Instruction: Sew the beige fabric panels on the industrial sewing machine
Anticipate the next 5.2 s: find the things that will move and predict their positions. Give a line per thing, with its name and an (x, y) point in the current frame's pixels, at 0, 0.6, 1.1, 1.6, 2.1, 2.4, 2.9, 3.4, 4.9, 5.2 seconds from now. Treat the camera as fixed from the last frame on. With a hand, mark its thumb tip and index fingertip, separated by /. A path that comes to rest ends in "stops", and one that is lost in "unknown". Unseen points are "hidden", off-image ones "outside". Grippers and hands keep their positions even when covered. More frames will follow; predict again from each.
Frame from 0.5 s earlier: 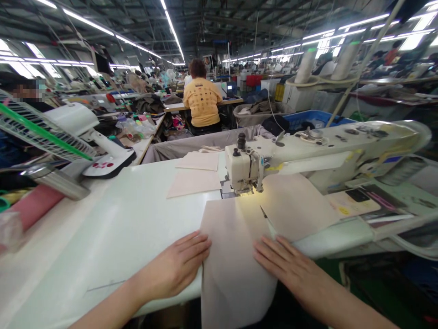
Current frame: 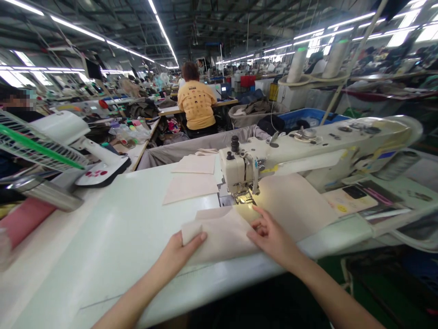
beige fabric panel: (222, 235) (222, 232) (222, 231) (219, 233) (215, 226) (215, 225) (211, 223) (207, 204) (213, 212) (221, 230)
left hand: (206, 236)/(206, 236) (204, 231)/(201, 231) (203, 231)/(199, 234) (230, 235)/(235, 213) (229, 232)/(233, 210) (229, 230)/(233, 209) (232, 253)/(246, 238) (228, 218)/(237, 209) (187, 209)/(184, 187) (206, 246)/(218, 225)
right hand: (249, 231)/(249, 211) (249, 225)/(245, 229) (248, 223)/(244, 229) (247, 228)/(241, 228) (242, 224)/(234, 220) (242, 223)/(235, 219) (252, 241)/(244, 236) (242, 214)/(240, 214) (255, 222)/(248, 220) (239, 235)/(232, 226)

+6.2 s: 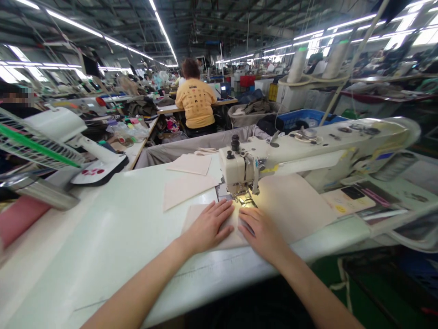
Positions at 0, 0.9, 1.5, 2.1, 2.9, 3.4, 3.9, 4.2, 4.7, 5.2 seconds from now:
beige fabric panel: (216, 226) (210, 209) (202, 195) (193, 194) (195, 188) stops
beige fabric panel: (293, 205) (293, 205) (295, 202) (295, 202) (232, 271) (227, 233) (225, 238) (225, 240) (226, 240) (224, 237)
left hand: (231, 228)/(236, 209) (229, 231)/(240, 223) (225, 206)/(234, 200) (224, 204)/(225, 190) (197, 278)/(215, 264) (208, 234)/(200, 241) (200, 240)/(197, 252) (200, 245)/(197, 258) (201, 243)/(198, 259) (201, 237)/(206, 217)
right hand: (242, 225)/(235, 218) (244, 225)/(239, 223) (255, 210)/(254, 204) (268, 199)/(267, 207) (293, 282)/(253, 266) (252, 231)/(254, 212) (248, 232)/(242, 233) stops

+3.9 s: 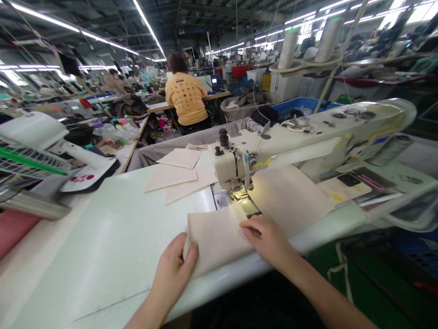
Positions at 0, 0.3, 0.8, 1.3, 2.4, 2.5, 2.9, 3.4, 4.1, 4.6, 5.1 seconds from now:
beige fabric panel: (220, 237) (221, 239) (222, 239) (219, 236) (209, 222) (209, 222) (205, 223) (200, 205) (192, 200) (183, 210) (205, 224)
left hand: (196, 241)/(193, 252) (195, 246)/(193, 259) (197, 244)/(194, 260) (196, 237)/(201, 216) (227, 221)/(230, 203) (226, 221)/(231, 203) (236, 259)/(250, 243) (228, 227)/(239, 216) (224, 207)/(229, 194) (206, 218)/(211, 206) (178, 212)/(176, 189)
right hand: (245, 228)/(239, 230) (245, 229)/(238, 230) (245, 227)/(240, 229) (243, 228)/(240, 233) (240, 216)/(233, 215) (240, 216)/(233, 216) (250, 241)/(241, 236) (239, 214)/(234, 216) (240, 217)/(236, 217) (243, 224)/(239, 221) (247, 219)/(241, 218)

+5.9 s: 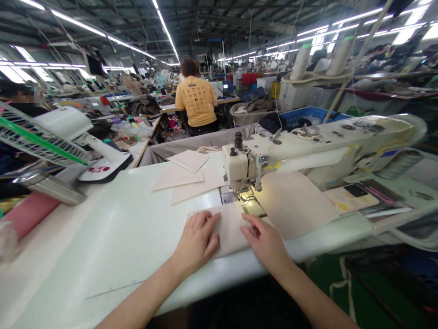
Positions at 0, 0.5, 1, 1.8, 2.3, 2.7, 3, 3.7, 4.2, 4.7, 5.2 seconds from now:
beige fabric panel: (222, 228) (220, 232) (219, 232) (217, 222) (216, 221) (214, 217) (209, 203) (204, 192) (201, 187) (202, 172) (202, 172)
left hand: (215, 232)/(220, 216) (211, 223)/(209, 208) (213, 224)/(215, 207) (237, 232)/(240, 207) (237, 229)/(239, 206) (235, 244)/(249, 231) (230, 222)/(241, 213) (227, 202)/(235, 195) (227, 203)/(223, 187) (224, 209)/(230, 199) (224, 213)/(230, 203)
right hand: (244, 227)/(242, 217) (244, 226)/(237, 220) (243, 223)/(239, 223) (245, 217)/(236, 212) (246, 218)/(237, 214) (253, 234)/(244, 227) (245, 215)/(240, 216) (258, 211)/(262, 209) (265, 209)/(266, 214) (261, 203)/(264, 211) (261, 203)/(264, 209)

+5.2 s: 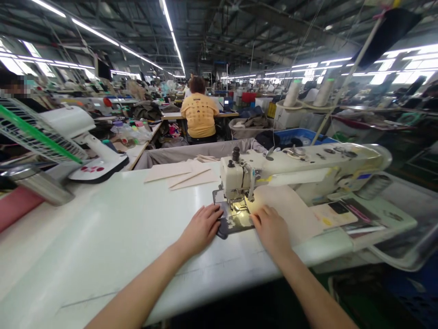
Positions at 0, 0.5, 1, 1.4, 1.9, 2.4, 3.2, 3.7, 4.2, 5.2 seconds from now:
beige fabric panel: (285, 212) (286, 212) (285, 213) (286, 213) (286, 220) (229, 280) (217, 237) (219, 237) (218, 239) (210, 229)
left hand: (217, 222)/(223, 212) (217, 222)/(223, 212) (219, 221)/(225, 212) (219, 221)/(224, 212) (232, 237)/(247, 222) (198, 301)/(224, 285) (194, 237)/(190, 244) (195, 237)/(190, 245) (201, 237)/(208, 215) (229, 236)/(230, 215)
right hand: (253, 215)/(255, 220) (256, 210)/(257, 218) (278, 244)/(275, 243) (279, 241)/(276, 247) (282, 247)/(279, 249) (279, 290)/(245, 274) (240, 236)/(238, 236) (242, 235)/(239, 238) (241, 237)/(237, 241) (238, 229)/(231, 225)

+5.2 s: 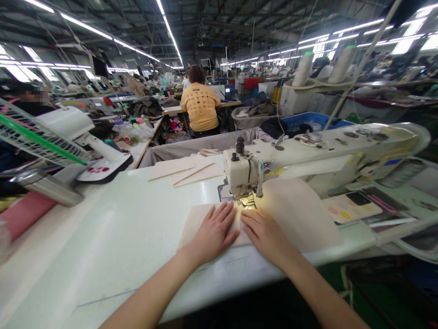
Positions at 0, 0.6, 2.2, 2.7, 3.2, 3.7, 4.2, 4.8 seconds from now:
beige fabric panel: (216, 228) (212, 216) (204, 199) (224, 228) (218, 233) (217, 227) (213, 226) (205, 199)
left hand: (237, 232)/(237, 211) (236, 247)/(246, 234) (202, 201)/(209, 195) (205, 235)/(216, 218) (228, 232)/(234, 217) (234, 230)/(239, 211) (238, 257)/(250, 242) (231, 217)/(238, 210)
right hand: (246, 225)/(238, 221) (251, 236)/(244, 232) (245, 235)/(240, 230) (242, 234)/(234, 226) (244, 235)/(239, 225) (243, 231)/(238, 221) (252, 248)/(245, 238) (244, 217)/(241, 215)

